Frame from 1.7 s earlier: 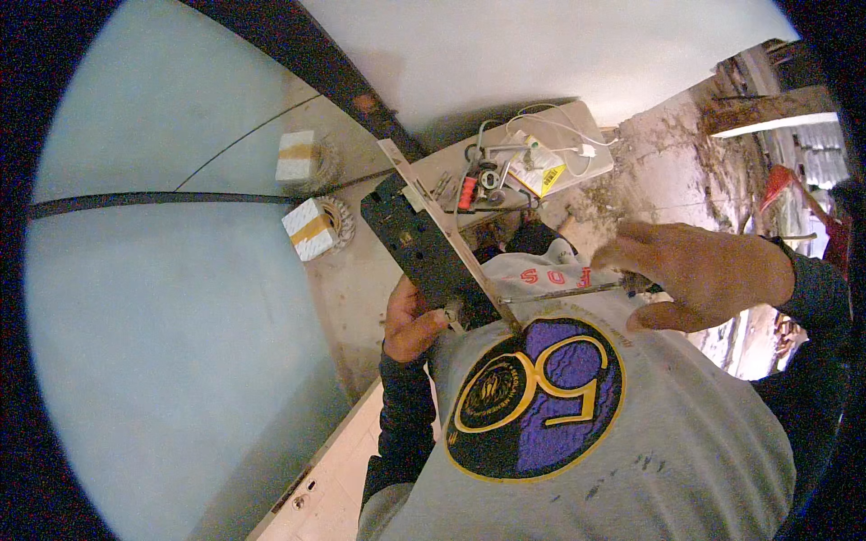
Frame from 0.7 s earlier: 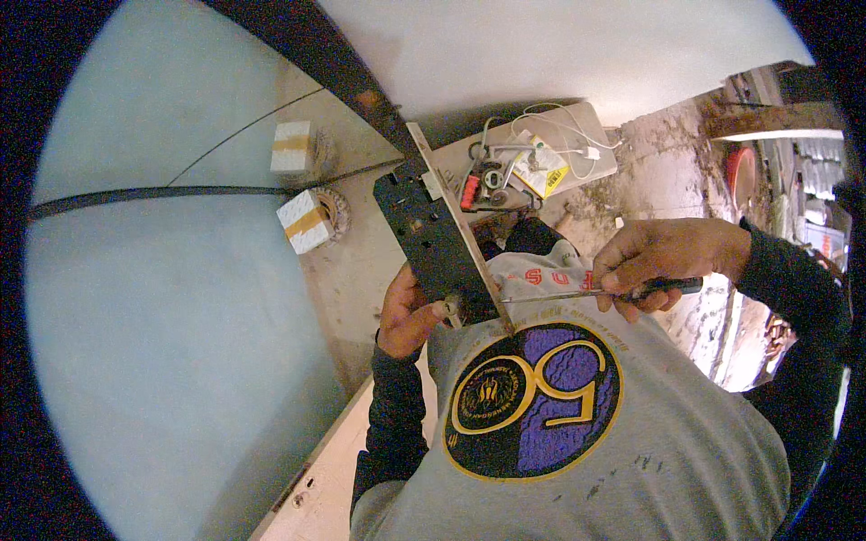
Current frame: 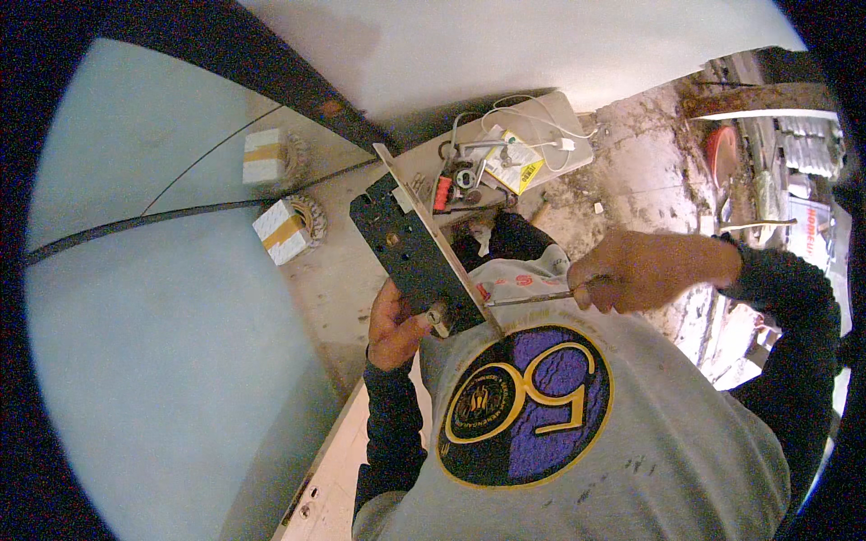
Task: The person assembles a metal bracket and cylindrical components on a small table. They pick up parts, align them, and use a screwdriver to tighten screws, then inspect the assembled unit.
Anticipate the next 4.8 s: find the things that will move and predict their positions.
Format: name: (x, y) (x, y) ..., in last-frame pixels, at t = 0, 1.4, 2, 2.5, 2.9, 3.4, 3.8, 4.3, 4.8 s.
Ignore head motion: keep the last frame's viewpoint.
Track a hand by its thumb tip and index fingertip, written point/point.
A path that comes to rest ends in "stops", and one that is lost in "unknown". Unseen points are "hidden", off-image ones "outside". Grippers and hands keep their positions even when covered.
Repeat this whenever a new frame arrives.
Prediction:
black mortise lock body: (414, 253) (488, 267) (467, 261) (424, 240) (418, 219) (419, 215) (421, 212) (421, 213) (432, 217)
dark-handled screwdriver: (566, 295) hidden (508, 165) (519, 182) (499, 212) (475, 212) (465, 221) (460, 229) (453, 231)
left hand: (430, 316)/(422, 259) (495, 293)/(485, 277) (473, 288)/(465, 274) (427, 274)/(423, 266) (423, 253)/(419, 245) (425, 252)/(416, 245) stops
right hand: (580, 302)/(586, 299) (497, 174)/(504, 161) (503, 173)/(508, 159) (512, 174)/(511, 179) (486, 227)/(491, 221) (469, 240)/(467, 240) (463, 249)/(466, 248) (463, 258)/(465, 258) (462, 258)/(463, 258)

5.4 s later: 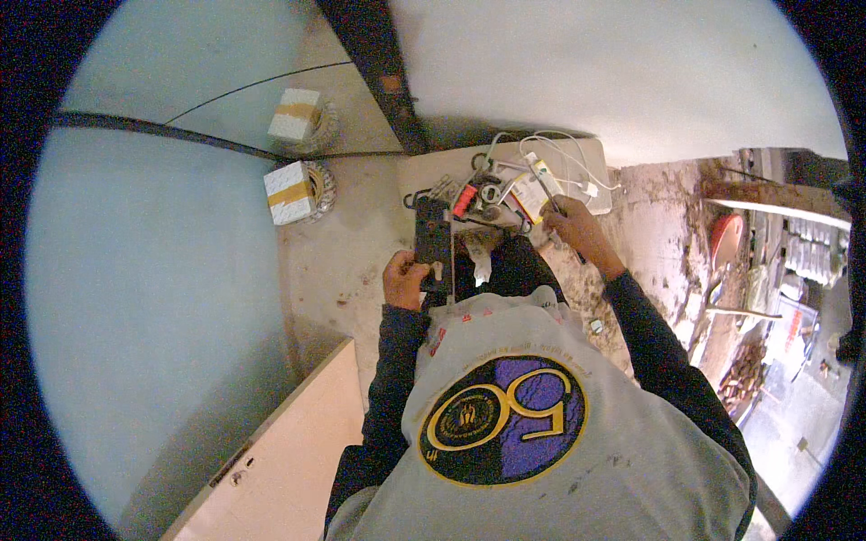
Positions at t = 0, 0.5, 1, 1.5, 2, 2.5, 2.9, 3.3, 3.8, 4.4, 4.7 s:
black mortise lock body: (434, 246) (429, 265) (480, 250) (480, 253) (444, 249) (425, 245) (435, 237) (458, 230) (451, 208) (544, 197) (544, 181)
dark-handled screwdriver: (558, 210) (533, 195) (564, 180) (560, 175) (571, 182) stops
round metal keyhole escutcheon: (489, 193) (489, 193) (489, 193) (489, 193) (486, 196) (485, 195) (488, 196) (523, 193) (537, 206) (583, 215) (579, 213)
left hand: (424, 268)/(422, 263) (417, 296)/(411, 290) (466, 282)/(462, 276) (473, 286)/(467, 279) (436, 277)/(431, 272) (419, 268)/(414, 263) (426, 261)/(421, 256) (444, 257)/(440, 249) (438, 235)/(432, 226) (533, 218)/(527, 210) (538, 198)/(534, 195)
right hand: (546, 214)/(546, 217) (529, 199)/(532, 191) (560, 189)/(559, 184) (562, 184)/(561, 172) (490, 204)/(487, 191) (492, 200)/(488, 187) (494, 198)/(491, 187) (518, 192)/(519, 183) (537, 200)/(532, 196) (588, 220)/(583, 203) (582, 218)/(579, 203)

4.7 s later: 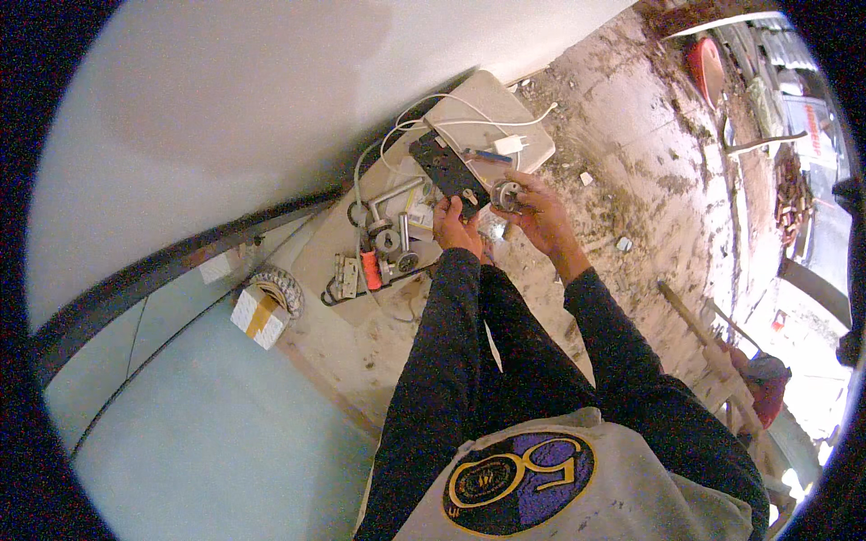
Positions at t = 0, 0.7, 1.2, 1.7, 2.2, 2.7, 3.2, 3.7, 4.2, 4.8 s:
round metal keyhole escutcheon: (509, 196) (488, 194) (444, 265) (415, 250) (412, 247) (401, 258) (351, 316) (321, 388) (326, 414) (298, 367)
round metal keyhole escutcheon: (387, 241) (387, 241) (387, 241) (387, 241) (392, 239) (379, 261) (350, 340) (314, 389) (317, 396) (318, 383)
left hand: (455, 197)/(451, 193) (459, 207)/(449, 201) (437, 265)/(435, 249) (383, 252)/(373, 249) (386, 244)/(376, 234) (380, 260)/(375, 260) (363, 307)/(360, 294) (358, 363)/(341, 337) (346, 376)/(342, 318) (298, 352)/(297, 297)
right hand: (517, 199)/(504, 177) (498, 192)/(487, 172) (449, 268)/(437, 251) (415, 248)/(424, 246) (435, 237)/(427, 238) (420, 268)/(421, 263) (374, 325)/(379, 314) (376, 371)/(370, 358) (360, 400)/(346, 338) (361, 368)/(380, 354)

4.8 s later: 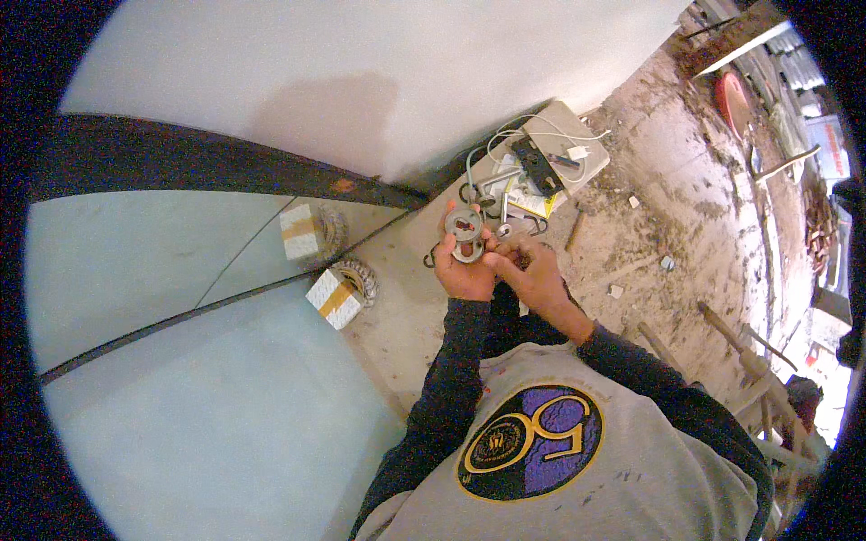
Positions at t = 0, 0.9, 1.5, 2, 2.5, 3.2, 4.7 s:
round metal keyhole escutcheon: (464, 225) (446, 288) (470, 308) (495, 246) (511, 251) (495, 279) (503, 264)
round metal keyhole escutcheon: (468, 249) (444, 293) hidden hidden hidden (487, 305) hidden
metal cover ring: (509, 249) (534, 258) (511, 233) (529, 252) (535, 258) hidden hidden
left hand: (448, 237)/(451, 203) (428, 273)/(440, 271) (462, 283)/(472, 292) (488, 247)/(491, 249) (507, 258)/(511, 252) (472, 273)/(496, 242) (493, 266)/(494, 262)
right hand: (491, 258)/(501, 257) (523, 247)/(524, 242) (497, 242)/(508, 221) (513, 265)/(520, 227) (513, 280)/(526, 211) (498, 316)/(491, 240) (519, 254)/(524, 250)

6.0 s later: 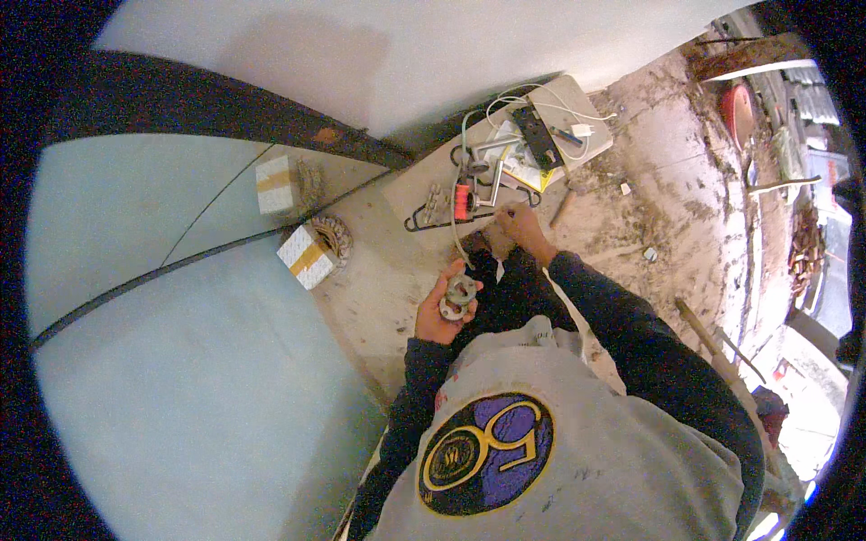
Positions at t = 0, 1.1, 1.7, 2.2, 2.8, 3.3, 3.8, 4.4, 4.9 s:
round metal keyhole escutcheon: (461, 289) (445, 262) (455, 262) (455, 281) (446, 286) hidden hidden hidden (417, 208)
round metal keyhole escutcheon: (452, 307) (445, 277) hidden hidden hidden hidden hidden hidden hidden
square metal spindle rod: hidden (496, 192) (489, 234) (454, 248) (443, 232) (436, 222) (425, 200) (421, 190) hidden
left hand: (440, 277)/(460, 263) (426, 254)/(450, 241) (444, 242)/(454, 236) (456, 261)/(453, 259) (444, 265)/(441, 263) (443, 235)/(436, 237) (422, 212)/(416, 211) (418, 201)/(413, 199) (424, 207)/(415, 195)
right hand: (493, 212)/(498, 215) (497, 168)/(499, 172) (500, 218)/(500, 225) (473, 221)/(480, 218) (475, 202)/(486, 187) (475, 191)/(484, 188) (458, 217)/(462, 214) (521, 167)/(529, 162) (521, 173)/(524, 178)

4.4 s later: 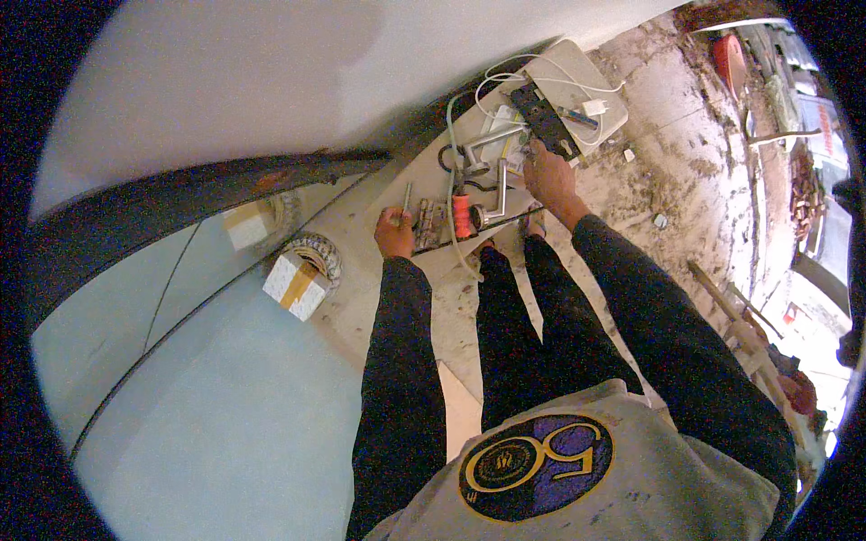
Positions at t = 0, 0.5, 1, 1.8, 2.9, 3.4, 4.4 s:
round metal keyhole escutcheon: hidden (407, 224) (404, 224) (395, 227) (394, 244) stops
white and yellow packet: (510, 145) (517, 144) (530, 153) stops
left hand: (406, 215)/(400, 213) (414, 222)/(401, 209) (407, 227)/(399, 215) (401, 222)/(387, 219) (401, 236)/(388, 236) stops
right hand: (527, 160)/(535, 153) (528, 169)/(532, 174) (583, 161)/(578, 152) (575, 135)/(583, 136) (581, 136)/(584, 132) (575, 132)/(580, 128) (565, 134)/(561, 127)

